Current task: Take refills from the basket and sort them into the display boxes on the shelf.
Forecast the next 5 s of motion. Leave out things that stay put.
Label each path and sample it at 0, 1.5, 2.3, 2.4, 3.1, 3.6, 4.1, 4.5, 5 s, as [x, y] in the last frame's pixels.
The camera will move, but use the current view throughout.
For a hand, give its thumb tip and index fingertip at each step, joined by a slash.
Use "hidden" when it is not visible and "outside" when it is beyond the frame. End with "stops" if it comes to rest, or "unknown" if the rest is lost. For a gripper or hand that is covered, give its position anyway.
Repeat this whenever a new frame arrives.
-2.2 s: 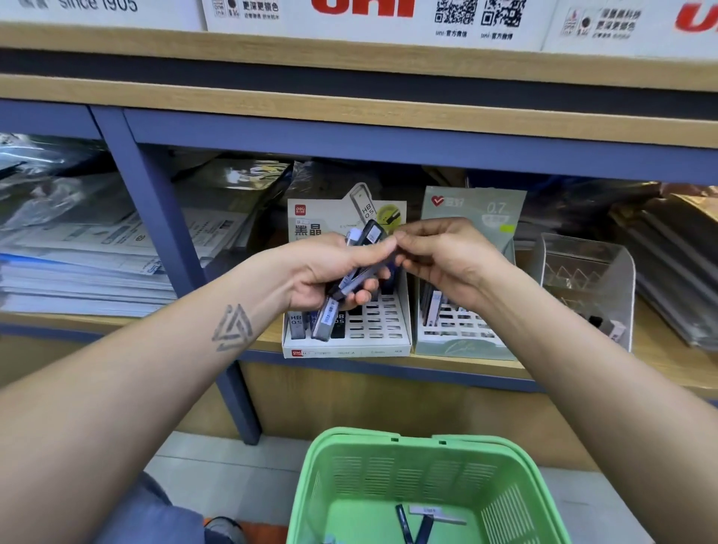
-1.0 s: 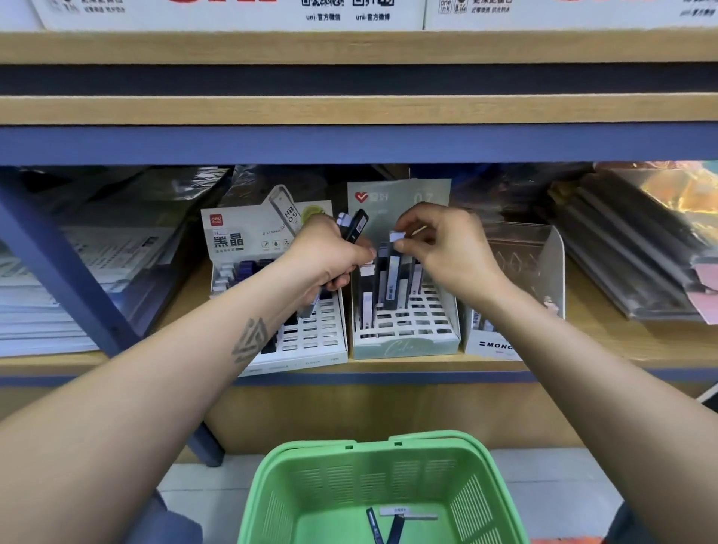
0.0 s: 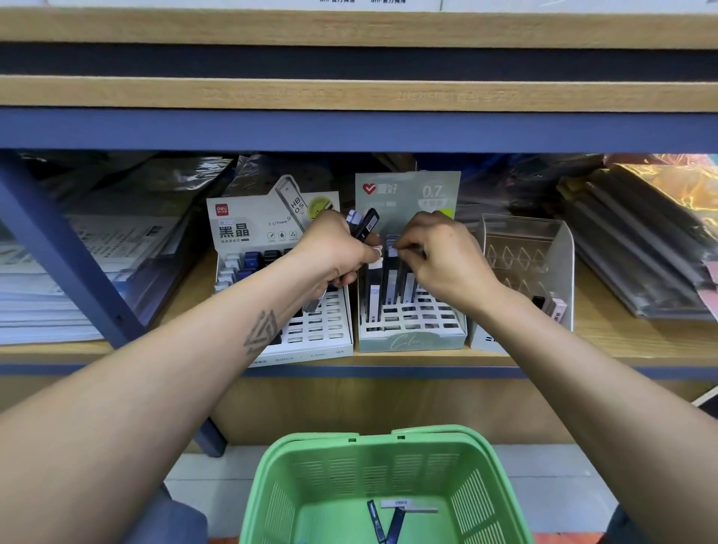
black HB 0.5 refill case: [366, 227] [382, 255] [313, 276] [303, 282] [288, 300] stops
small pink refill case: hidden [362, 241] [272, 220] [266, 228] [270, 242] [318, 255] [398, 257] [503, 275] [522, 276]
long grey refill case with lavender cap: [352, 219] [320, 278] [231, 267] [222, 274] [233, 287] [253, 275] [325, 267] [424, 298] [445, 295]
left hand: [375, 255]/[373, 245] [368, 263]/[363, 264] [280, 231]/[281, 253] [273, 238]/[273, 260] [276, 258]/[281, 268] [299, 264]/[303, 270] [376, 256]/[374, 254] [463, 282]/[468, 286] [493, 283]/[484, 280]
right hand: [402, 248]/[397, 249] [407, 239]/[403, 222] [318, 258]/[315, 247] [306, 266]/[302, 254] [301, 281]/[286, 276] [337, 257]/[334, 246] [422, 268]/[420, 252] [525, 275]/[525, 269] [540, 289]/[541, 284]

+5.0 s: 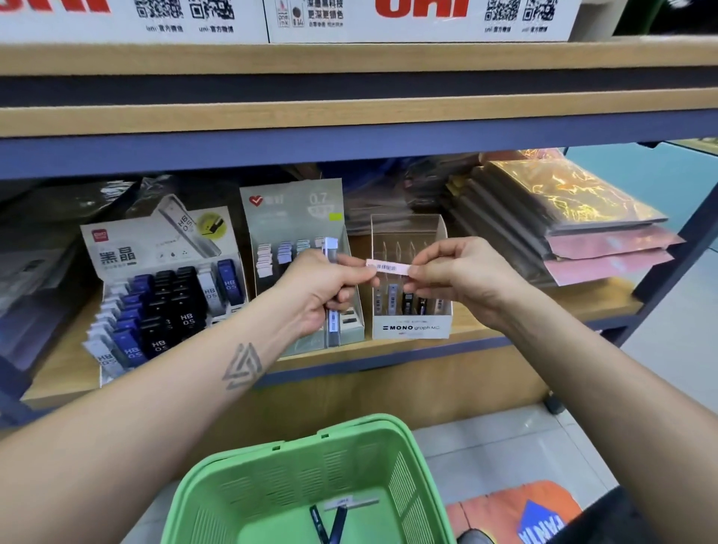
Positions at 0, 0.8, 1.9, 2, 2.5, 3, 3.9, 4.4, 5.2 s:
small pink refill case: [389, 267] [445, 296] hidden hidden [439, 299] stops
long grey refill case with lavender cap: [332, 293] [374, 292] [361, 325] [357, 313] [335, 275] [300, 280] stops
left hand: [372, 276]/[366, 275] [411, 289]/[410, 284] [392, 325]/[400, 307] [387, 313]/[393, 305] [269, 257]/[277, 259] [252, 281]/[276, 245] [233, 295]/[272, 247] [223, 318]/[241, 304] outside
right hand: [410, 277]/[412, 272] [450, 284]/[445, 278] [381, 272]/[379, 266] [372, 268]/[373, 261] [335, 233]/[335, 225] [288, 250]/[288, 245] [288, 261]/[282, 258] [298, 317]/[278, 316] outside

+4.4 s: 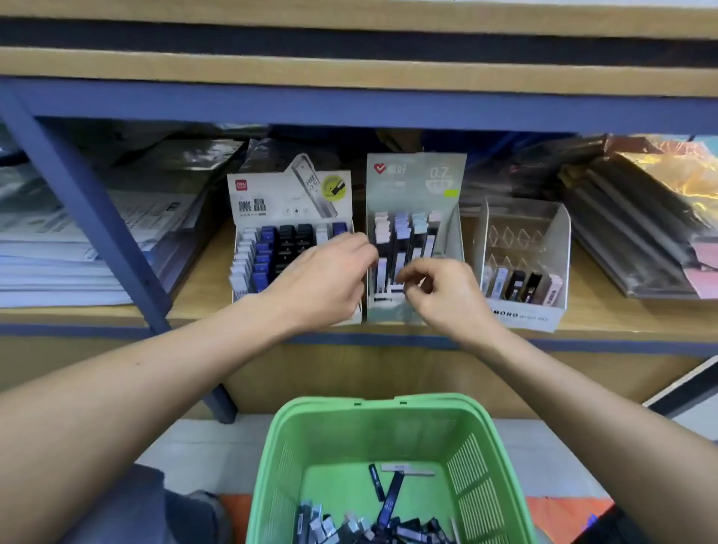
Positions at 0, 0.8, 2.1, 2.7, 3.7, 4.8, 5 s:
bunch of refill cases: hidden hidden [352, 520] [346, 524] [370, 488] [380, 380] [375, 352]
blue refill case: hidden hidden hidden hidden hidden [402, 383] [389, 362]
left hand: [350, 275]/[365, 265] outside/[341, 526] [366, 500]/[347, 507] [367, 524]/[357, 517] [397, 490]/[396, 476] [411, 391]/[412, 372] [410, 364]/[415, 343]
right hand: [412, 286]/[394, 282] outside/[378, 504] [367, 535]/[359, 522] [387, 519]/[376, 512] [406, 474]/[374, 428] [414, 388]/[398, 368] [406, 345]/[404, 341]

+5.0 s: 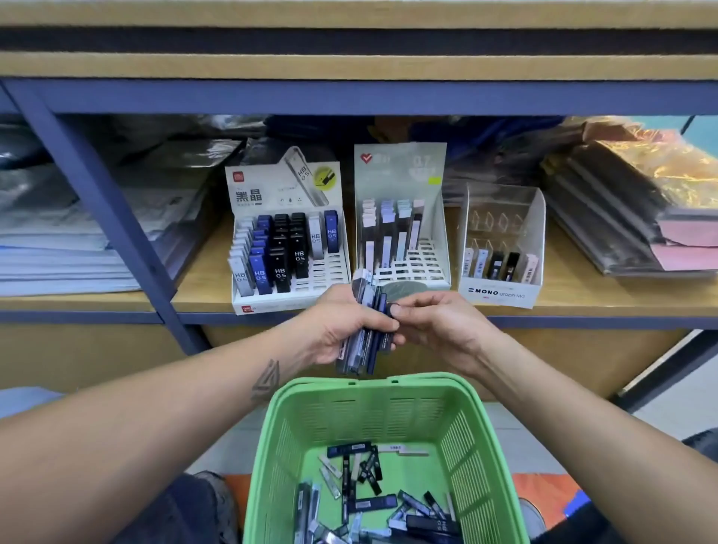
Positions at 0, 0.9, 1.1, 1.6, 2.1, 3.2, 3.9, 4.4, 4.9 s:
bunch of refill cases: [362, 324] [390, 265] [403, 261] [438, 250] [438, 258] [399, 261] [276, 233] [247, 207] [255, 209]
small black refill case: hidden [430, 245] [444, 245] [510, 233] [499, 264] hidden hidden hidden hidden
blue refill case: [376, 333] [404, 268] [417, 265] [452, 254] [454, 262] [430, 264] [339, 241] [317, 237] [334, 237]
left hand: [394, 333]/[399, 316] [426, 264]/[420, 255] [439, 262]/[432, 253] [468, 251]/[458, 246] [469, 262]/[461, 256] [432, 255]/[433, 252] [297, 219]/[297, 223] [271, 203]/[271, 204] [277, 208]/[276, 207]
right hand: [391, 316]/[389, 313] [441, 239]/[431, 223] [457, 232]/[452, 222] [517, 226]/[518, 215] [508, 258]/[503, 251] [438, 239]/[432, 228] [346, 220]/[345, 206] [320, 217]/[313, 205] [336, 214]/[339, 209]

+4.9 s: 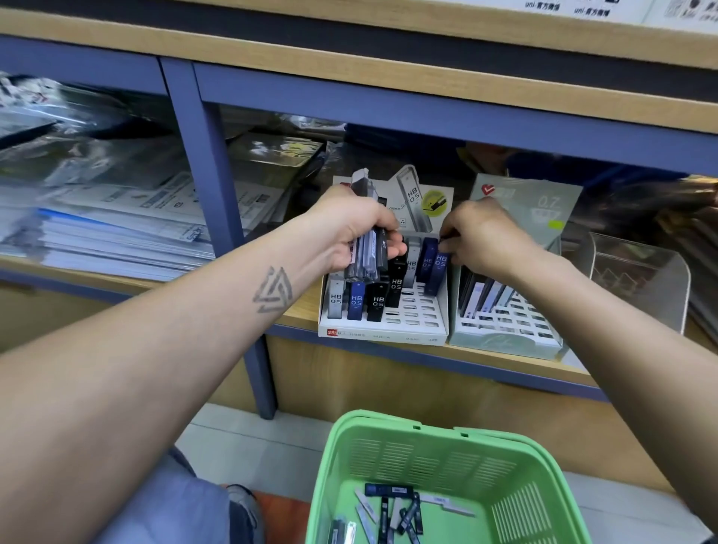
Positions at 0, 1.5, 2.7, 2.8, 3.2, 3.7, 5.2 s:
bunch of refill cases: [366, 229] [371, 233] [428, 273] [428, 274] [452, 270] [544, 284] [564, 306]
blue refill case: [438, 270] [428, 264] hidden hidden hidden [465, 269] [465, 269]
small black refill case: hidden hidden [486, 261] [492, 260] [519, 274] [598, 311] [642, 342]
left hand: [393, 232]/[387, 229] [397, 235]/[392, 233] [472, 276]/[471, 279] [473, 278]/[473, 280] [494, 278]/[488, 261] [580, 305]/[580, 281] [607, 321]/[598, 304]
right hand: [443, 246]/[447, 240] [435, 247]/[434, 241] [495, 254]/[497, 256] [504, 256]/[504, 253] [539, 293]/[533, 276] [596, 321]/[593, 290] [656, 329]/[644, 321]

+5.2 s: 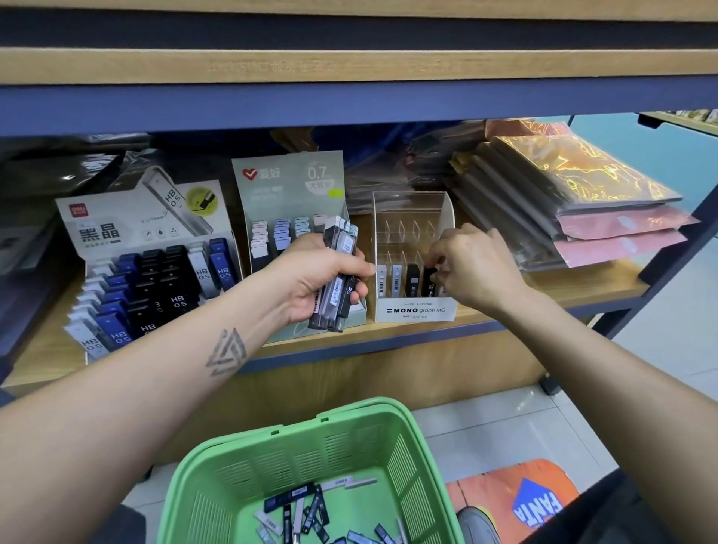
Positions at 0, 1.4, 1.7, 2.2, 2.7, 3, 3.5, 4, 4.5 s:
bunch of refill cases: [334, 275] [336, 286] [332, 283] [327, 284] [327, 283] [327, 284] [315, 271] [303, 264] [311, 270]
small black refill case: hidden [348, 308] [346, 304] [342, 304] [340, 304] [340, 304] [337, 287] [342, 265] [366, 250]
left hand: [373, 277]/[363, 263] [376, 287]/[366, 275] [375, 280]/[364, 272] [370, 281]/[358, 273] [369, 283]/[358, 277] [370, 283]/[358, 275] [356, 253]/[352, 258] [342, 245]/[341, 250] [350, 263]/[351, 263]
right hand: [436, 266]/[427, 262] [440, 269]/[431, 269] [445, 256]/[428, 261] [442, 267]/[431, 269] [450, 269]/[432, 271] [450, 267]/[431, 271] [337, 271]/[344, 259] [353, 275]/[334, 257] [382, 250]/[378, 229]

